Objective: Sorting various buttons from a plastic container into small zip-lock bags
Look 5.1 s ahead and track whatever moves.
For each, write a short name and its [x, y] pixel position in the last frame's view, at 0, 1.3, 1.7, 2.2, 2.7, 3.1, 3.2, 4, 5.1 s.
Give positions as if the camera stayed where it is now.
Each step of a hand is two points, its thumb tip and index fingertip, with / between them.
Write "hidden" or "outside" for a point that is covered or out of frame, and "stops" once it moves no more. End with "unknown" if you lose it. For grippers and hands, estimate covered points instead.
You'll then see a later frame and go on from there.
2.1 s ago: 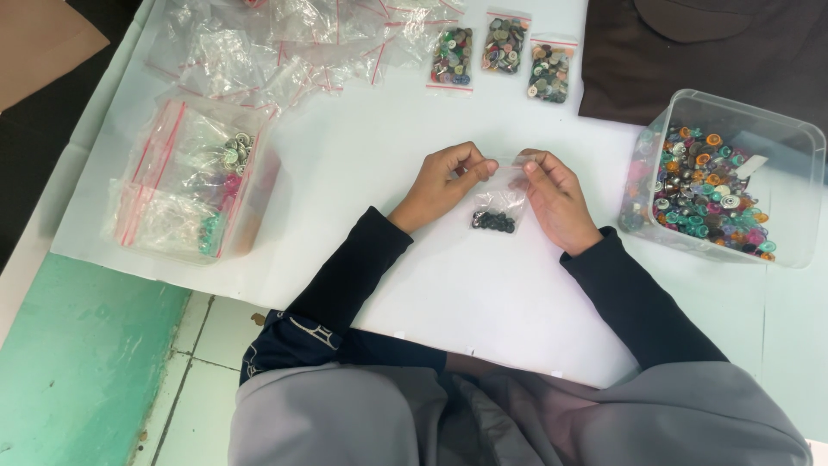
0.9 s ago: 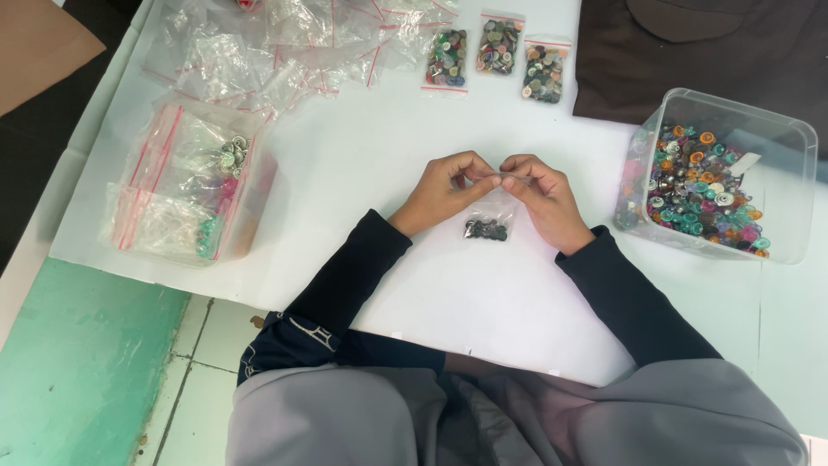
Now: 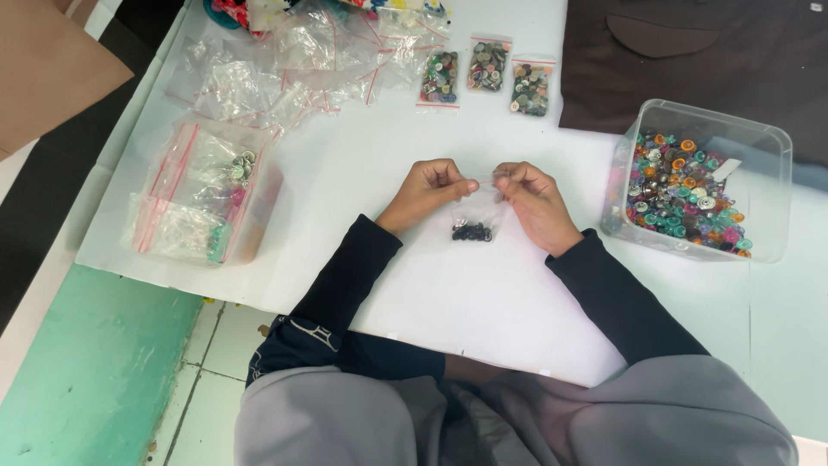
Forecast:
small zip bag of black buttons: [476, 216] [128, 202] [144, 206] [152, 231] [201, 165] [203, 176] [201, 175] hidden [220, 177]
left hand: [476, 186]/[467, 192] [135, 212]/[139, 196] [151, 215]/[130, 199] [131, 228]/[117, 214] [166, 160]/[174, 166] [180, 149]/[178, 154] [187, 148]/[177, 152] [264, 166]/[248, 156] [531, 207]/[544, 185]
right hand: [499, 179]/[509, 190] [166, 177]/[155, 156] [177, 182]/[167, 179] [187, 211]/[176, 204] [230, 136]/[207, 122] [229, 151]/[237, 173] [227, 152]/[241, 176] [279, 150]/[265, 152] [544, 214]/[542, 201]

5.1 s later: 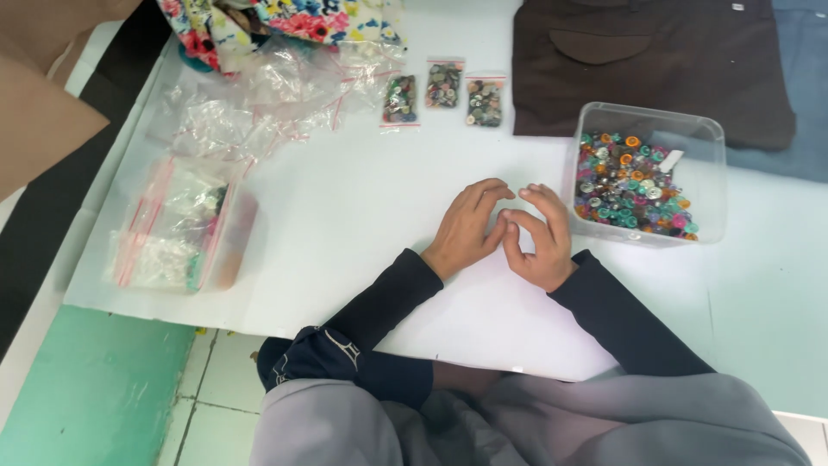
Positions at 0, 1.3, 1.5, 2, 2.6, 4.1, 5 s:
handful of assorted buttons: hidden [625, 195] [636, 179] [672, 150] [679, 151] [660, 157] [655, 151]
left hand: [503, 216]/[511, 195] [608, 215]/[607, 179] [626, 198]/[620, 166] [661, 142]/[671, 134] [675, 147]/[675, 147] [648, 141]/[659, 123] [640, 151]/[649, 116]
right hand: [512, 222]/[508, 210] [612, 215]/[624, 164] [629, 201]/[638, 154] [675, 148]/[688, 135] [681, 146]/[684, 131] [683, 179]/[673, 137] [670, 170]/[663, 135]

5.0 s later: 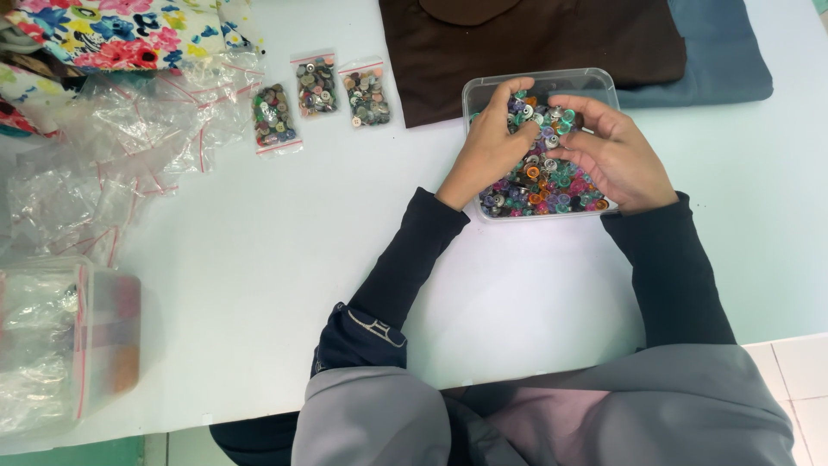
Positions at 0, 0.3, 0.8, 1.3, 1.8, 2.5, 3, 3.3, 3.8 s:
handful of assorted buttons: [543, 122] [544, 122] [542, 121] [537, 117] [534, 114] [528, 116] [551, 148] [549, 144] [548, 138]
left hand: [529, 124]/[530, 82] [529, 112]/[539, 90] [537, 111]/[540, 98] [547, 111]/[542, 103] [539, 115]/[542, 93] [527, 109]/[532, 83] [531, 143]/[553, 87] [522, 196]/[556, 126] [529, 150]/[539, 137]
right hand: [561, 140]/[547, 102] [547, 148]/[544, 104] [557, 120]/[541, 113] [553, 126]/[543, 129] [553, 125]/[541, 128] [544, 134]/[548, 137] [523, 170]/[530, 123] [526, 196]/[527, 148] [543, 146]/[539, 129]

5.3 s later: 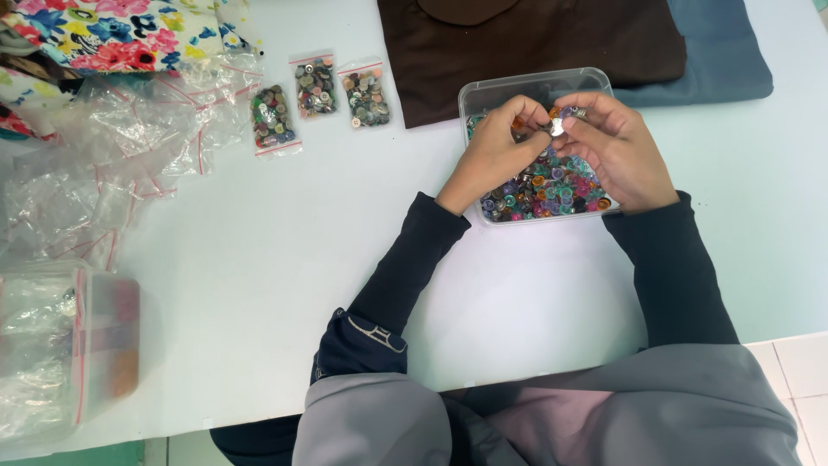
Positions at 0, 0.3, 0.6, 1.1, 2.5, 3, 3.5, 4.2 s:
shiny silver button: [556, 127] [559, 125] [558, 126] [538, 121] [529, 102] [483, 127] [357, 170] hidden
shiny silver button: hidden hidden hidden [566, 121] [567, 117] [540, 125] [403, 265] hidden
left hand: [544, 135]/[549, 122] [538, 130]/[550, 112] [559, 135]/[556, 113] [541, 127]/[539, 112] [532, 105]/[540, 93] [489, 131]/[490, 110] [370, 170]/[367, 161] [372, 190]/[374, 182]
right hand: [567, 121]/[556, 101] [572, 119]/[559, 97] [567, 119]/[558, 101] [556, 131]/[545, 103] [577, 116]/[554, 102] [547, 126]/[529, 121] [410, 270]/[400, 270] [401, 194]/[400, 194]

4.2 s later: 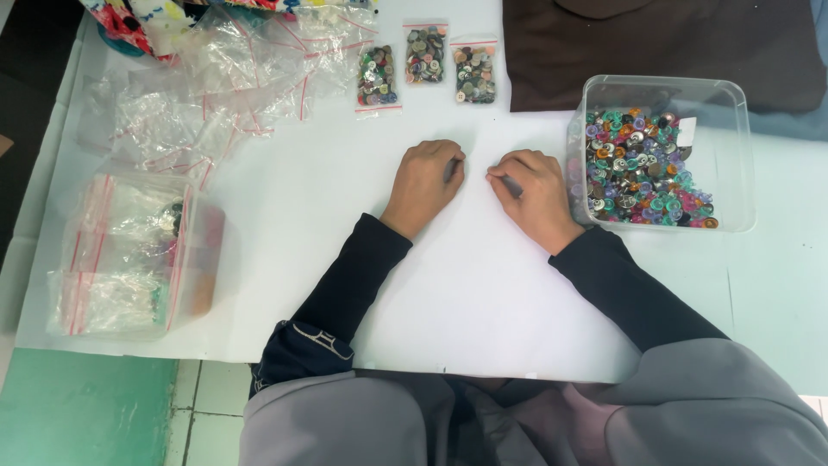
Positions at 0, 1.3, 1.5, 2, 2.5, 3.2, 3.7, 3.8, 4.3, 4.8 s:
handful of assorted buttons: hidden hidden hidden hidden hidden [668, 132] [673, 141] [673, 141] [683, 138] [676, 148]
left hand: [459, 165]/[463, 158] [465, 178]/[466, 154] [476, 179]/[477, 149] [599, 188]/[618, 148] [589, 175]/[597, 155] [629, 141]/[649, 119] [649, 133]/[660, 120] [648, 135]/[654, 124] [652, 129]/[667, 112] [651, 143]/[636, 130]
right hand: [493, 174]/[492, 174] [498, 171]/[497, 161] [500, 200]/[492, 192] [609, 204]/[621, 142] [609, 196]/[614, 141] [678, 153]/[666, 113] [699, 146]/[671, 108] [700, 145]/[671, 108] [690, 148]/[674, 104] [685, 158]/[661, 110]

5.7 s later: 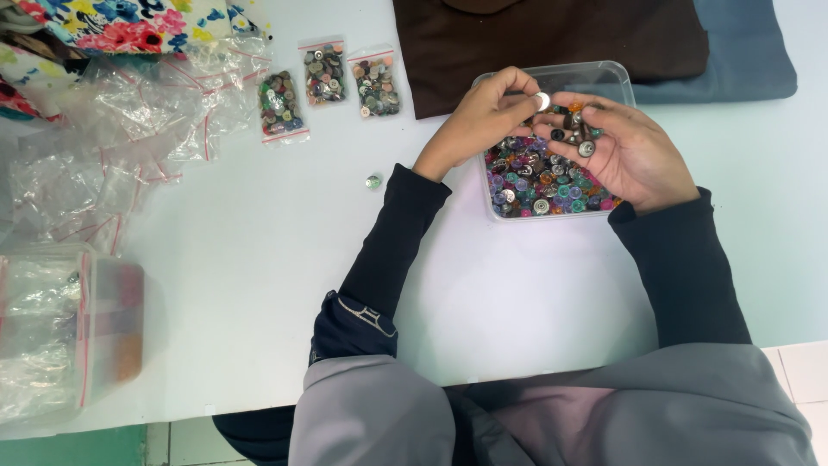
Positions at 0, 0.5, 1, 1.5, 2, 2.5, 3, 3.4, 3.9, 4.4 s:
handful of assorted buttons: [572, 129] [588, 141] [564, 144] [581, 146] [579, 144] [578, 142] [576, 140] [584, 118] hidden hidden
left hand: [543, 101]/[539, 101] [543, 104]/[535, 105] [544, 104]/[537, 105] [544, 104]/[538, 104] [519, 145]/[525, 140] [517, 138]/[524, 134] [536, 131]/[535, 137] [530, 99]/[537, 101] [514, 145]/[518, 151] [520, 139]/[530, 136]
right hand: [585, 109]/[556, 98] [579, 96]/[556, 129] [566, 136]/[540, 112] [584, 104]/[553, 109] [559, 148]/[548, 134] [536, 182]/[541, 155] [575, 117]/[553, 122] [583, 122]/[572, 96] [551, 177]/[543, 166] [550, 165]/[545, 160]

